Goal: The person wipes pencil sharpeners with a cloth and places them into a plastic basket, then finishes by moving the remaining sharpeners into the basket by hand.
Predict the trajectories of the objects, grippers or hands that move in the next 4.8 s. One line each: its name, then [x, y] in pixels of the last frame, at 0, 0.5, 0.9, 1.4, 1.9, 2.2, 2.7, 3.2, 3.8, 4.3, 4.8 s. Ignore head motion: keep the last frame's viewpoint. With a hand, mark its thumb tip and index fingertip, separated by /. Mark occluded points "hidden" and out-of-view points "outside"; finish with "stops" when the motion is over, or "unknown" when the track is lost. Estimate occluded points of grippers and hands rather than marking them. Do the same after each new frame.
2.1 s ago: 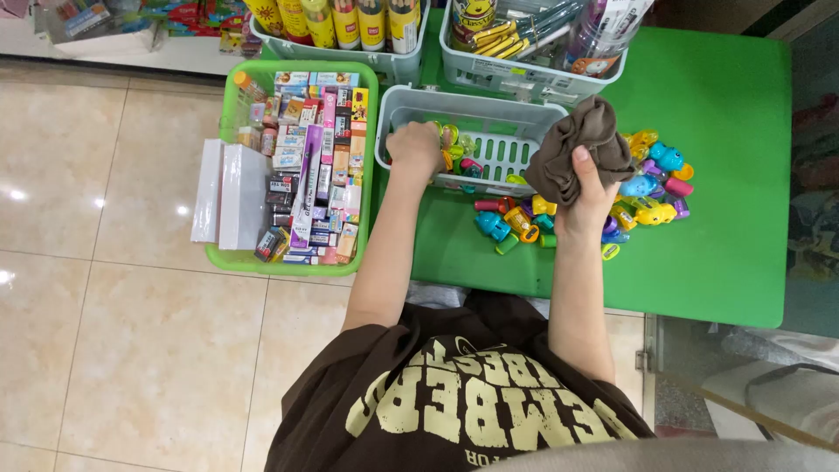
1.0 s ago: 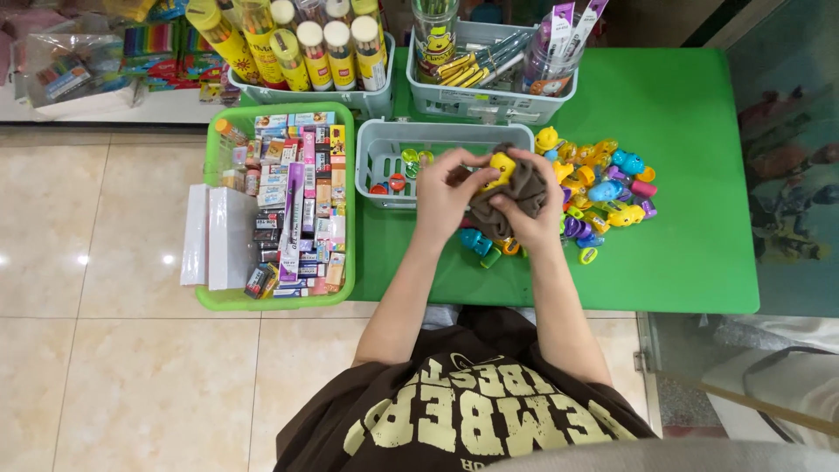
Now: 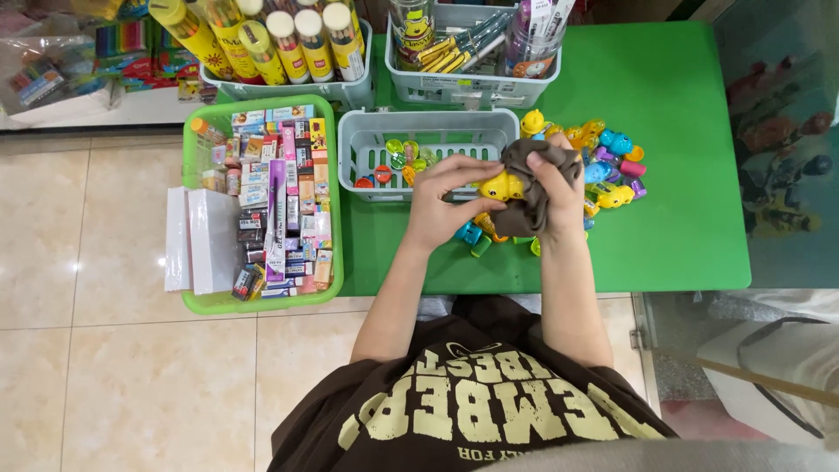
brown cloth: [535, 184] [527, 189] [557, 159] [542, 180] [548, 185] [573, 168] [692, 189] [687, 185] [575, 173] [497, 166] [497, 157]
yellow animal-shaped sharpener: [501, 186] [510, 154] [503, 157] [505, 167] [530, 181] [546, 152] [597, 145] [602, 137] [603, 142] stops
round green sharpener: [395, 147] [395, 147] [395, 147] [395, 147] [395, 147] [395, 147] [395, 147] [395, 147] hidden hidden [458, 142]
left hand: [501, 205]/[498, 166] [503, 176]/[500, 134] [507, 185]/[497, 136] [503, 187]/[502, 149] [520, 196]/[533, 159] [538, 171]/[544, 139] [596, 157]/[593, 139] [599, 151]/[599, 127] [452, 150]/[445, 139] [416, 150]/[403, 147] [456, 155]/[450, 138]
right hand: [536, 159]/[544, 157] [527, 173]/[538, 160] [579, 155]/[586, 126] [542, 166]/[552, 159] [555, 186]/[542, 145] [573, 145]/[577, 134] [721, 192]/[724, 168] [714, 190]/[699, 162] [613, 152]/[584, 126] [502, 159]/[512, 128] [501, 157]/[521, 123]

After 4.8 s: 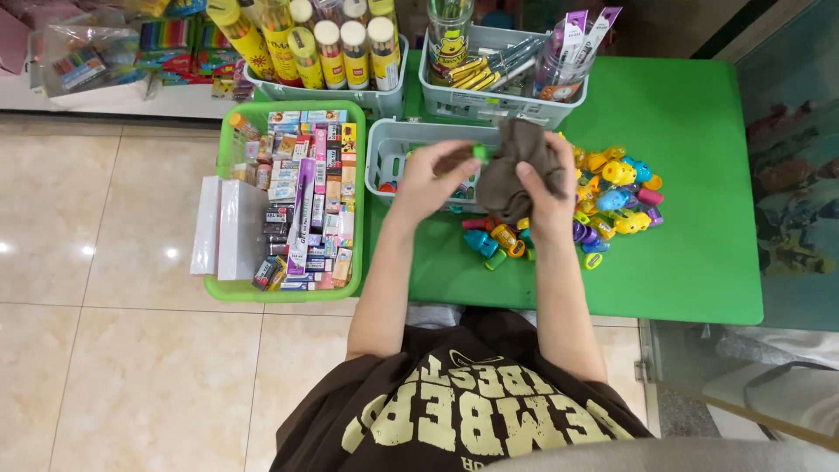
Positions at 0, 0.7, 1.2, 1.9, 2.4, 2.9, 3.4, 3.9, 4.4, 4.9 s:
brown cloth: [516, 170] [529, 185] [526, 183] [536, 202] [534, 191] [552, 197] [628, 214] [695, 209] [598, 186] [490, 160]
round green sharpener: [480, 153] [494, 182] [502, 163] [502, 169] [514, 175] [538, 173] [596, 191] hidden hidden hidden
lime oval sharpener: hidden [414, 156] [414, 156] [414, 156] [414, 156] [414, 156] [414, 156] [414, 156] [414, 156] [446, 158]
left hand: [476, 166]/[471, 149] [484, 186]/[492, 171] [498, 178]/[498, 152] [505, 189]/[500, 157] [513, 189]/[516, 167] [529, 184]/[531, 160] [595, 209]/[596, 181] [598, 204]/[605, 185] [493, 165]/[489, 148] [425, 157]/[425, 152]
right hand: [521, 170]/[543, 140] [525, 175]/[540, 148] [500, 194]/[538, 155] [518, 194]/[542, 179] [517, 193]/[538, 163] [539, 195]/[567, 167] [617, 203]/[654, 188] [715, 209]/[724, 187] [609, 183]/[623, 167] [495, 150]/[499, 136]

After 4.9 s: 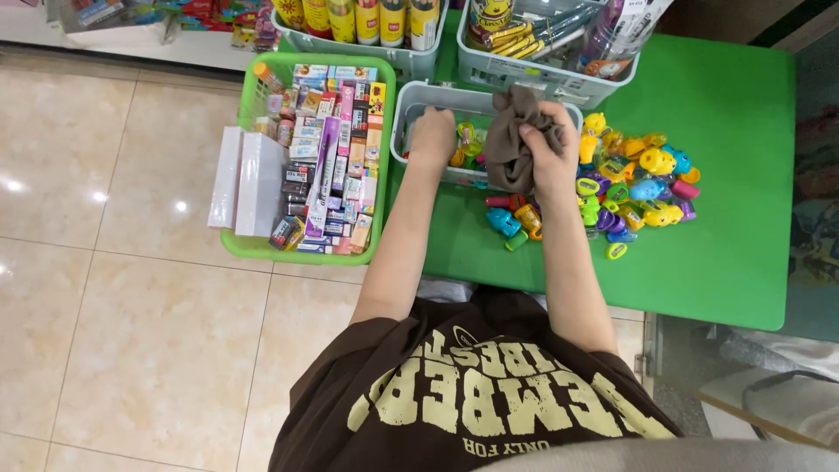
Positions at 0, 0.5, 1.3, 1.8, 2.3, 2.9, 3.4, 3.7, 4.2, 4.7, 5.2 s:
brown cloth: [516, 138] [563, 154] [570, 187] [566, 197] [560, 194] [559, 199] [575, 195] [595, 201] [685, 221] [676, 201] [566, 150]
lime oval sharpener: [469, 132] [524, 141] [561, 171] [562, 167] [573, 172] [572, 170] [582, 172] [594, 175] [624, 172] [634, 175] [634, 175]
left hand: [444, 130]/[444, 124] [517, 153]/[516, 120] [569, 185]/[565, 148] [559, 184]/[567, 153] [561, 179]/[550, 120] [555, 177]/[545, 166] [573, 183]/[579, 154] [590, 184]/[597, 157] [620, 191]/[616, 168] [612, 179]/[610, 157] [458, 154]/[451, 136]
right hand: [523, 128]/[529, 112] [578, 151]/[589, 117] [590, 164]/[592, 153] [584, 181]/[589, 152] [576, 188]/[588, 166] [576, 188]/[587, 172] [596, 181]/[602, 183] [606, 182]/[616, 192] [694, 213]/[718, 197] [712, 202]/[701, 182] [586, 143]/[591, 111]

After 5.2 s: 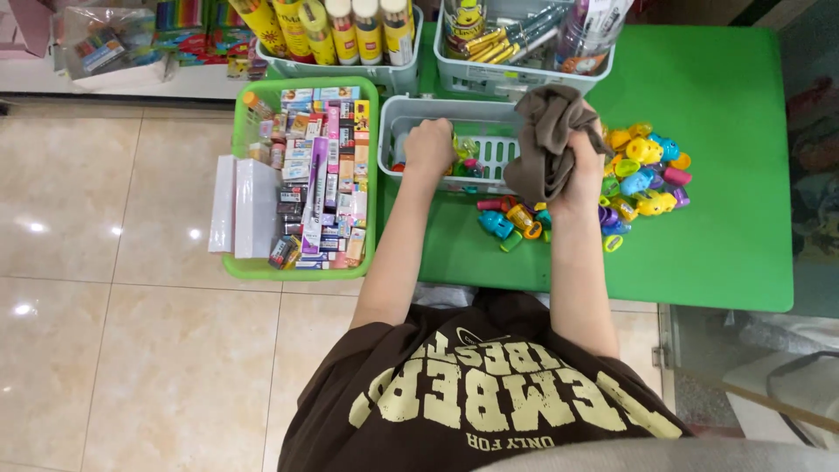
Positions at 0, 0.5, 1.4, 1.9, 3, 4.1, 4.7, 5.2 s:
brown cloth: [551, 140] [540, 175] [556, 174] [542, 180] [681, 183] [543, 133] [563, 129] [539, 181]
translucent pink sharpener: hidden [515, 153] [525, 165] [525, 136] hidden hidden hidden hidden
lime oval sharpener: hidden hidden [448, 133] [448, 133] [448, 133] hidden hidden [517, 176]
left hand: [451, 155]/[444, 138] [513, 177]/[515, 140] [523, 171]/[527, 151] [532, 149]/[529, 121] [611, 157]/[610, 139] [454, 132]/[458, 128] [449, 133]/[447, 122] [511, 170]/[516, 182]
right hand: [569, 132]/[572, 100] [569, 161]/[566, 134] [557, 165]/[573, 136] [542, 159]/[554, 145] [721, 188]/[710, 169] [541, 125]/[555, 94] [564, 118]/[577, 91] [530, 184]/[547, 141]

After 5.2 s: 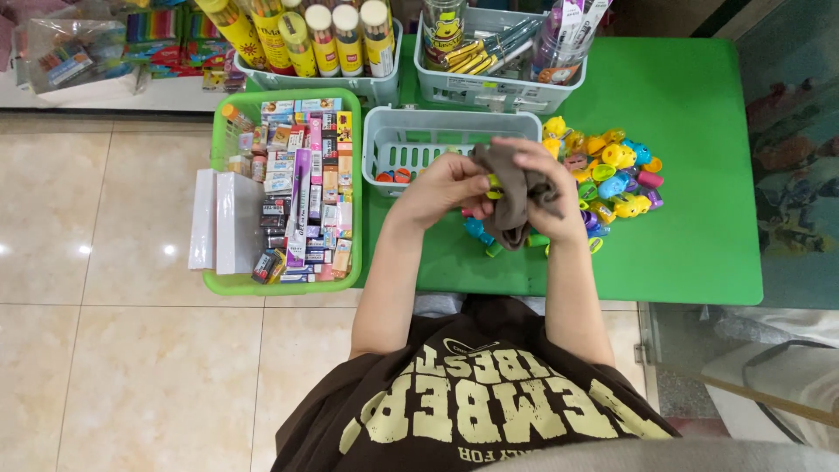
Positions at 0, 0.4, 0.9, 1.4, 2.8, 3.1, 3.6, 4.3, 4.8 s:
brown cloth: [515, 191] [525, 194] [533, 198] [531, 202] [535, 196] [526, 197] [535, 208] [695, 207] [627, 195]
lime oval sharpener: [494, 186] [515, 171] [537, 166] [529, 169] [527, 169] [515, 167] [512, 189] [603, 169] hidden
left hand: [487, 180]/[493, 192] [507, 164]/[502, 182] [507, 165]/[513, 142] [519, 181]/[520, 152] [528, 191]/[529, 151] [516, 183]/[512, 154] [514, 200]/[516, 174] [598, 186]/[598, 166] [631, 178]/[621, 143]
right hand: [507, 195]/[521, 152] [525, 177]/[531, 157] [551, 174]/[550, 160] [546, 177]/[545, 173] [541, 187]/[551, 166] [533, 182]/[546, 168] [535, 196]/[542, 177] [722, 210]/[711, 186] [643, 195]/[660, 173]

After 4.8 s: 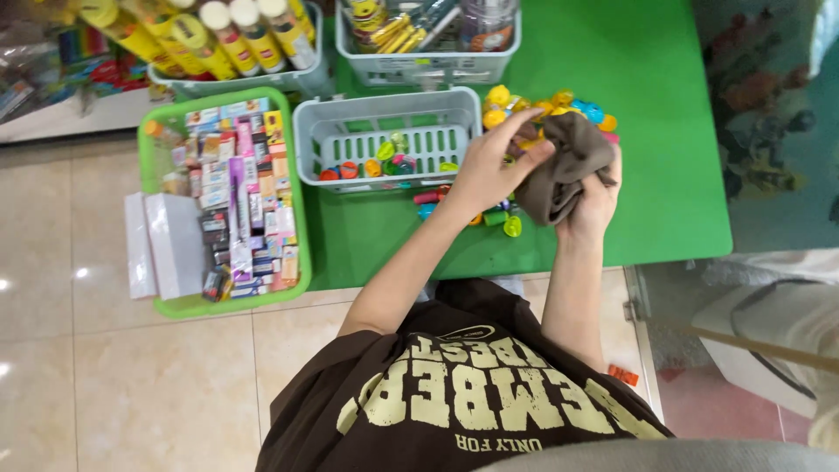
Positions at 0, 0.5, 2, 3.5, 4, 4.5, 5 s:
brown cloth: [564, 165] [459, 158] [468, 170] [501, 174] [523, 188] [624, 176] [578, 161]
lime oval sharpener: [385, 151] hidden [429, 166] [467, 169] [479, 176] [537, 133] hidden
left hand: [552, 151]/[542, 113] [415, 144]/[422, 128] [425, 177]/[421, 150] [474, 181]/[461, 147] [502, 193]/[498, 151] [546, 151]/[537, 127] [544, 147]/[537, 120]
right hand: [578, 163]/[594, 138] [451, 149]/[465, 126] [481, 160]/[487, 122] [496, 161]/[526, 133] [525, 163]/[540, 152] [636, 165]/[655, 148] [578, 159]/[614, 130]

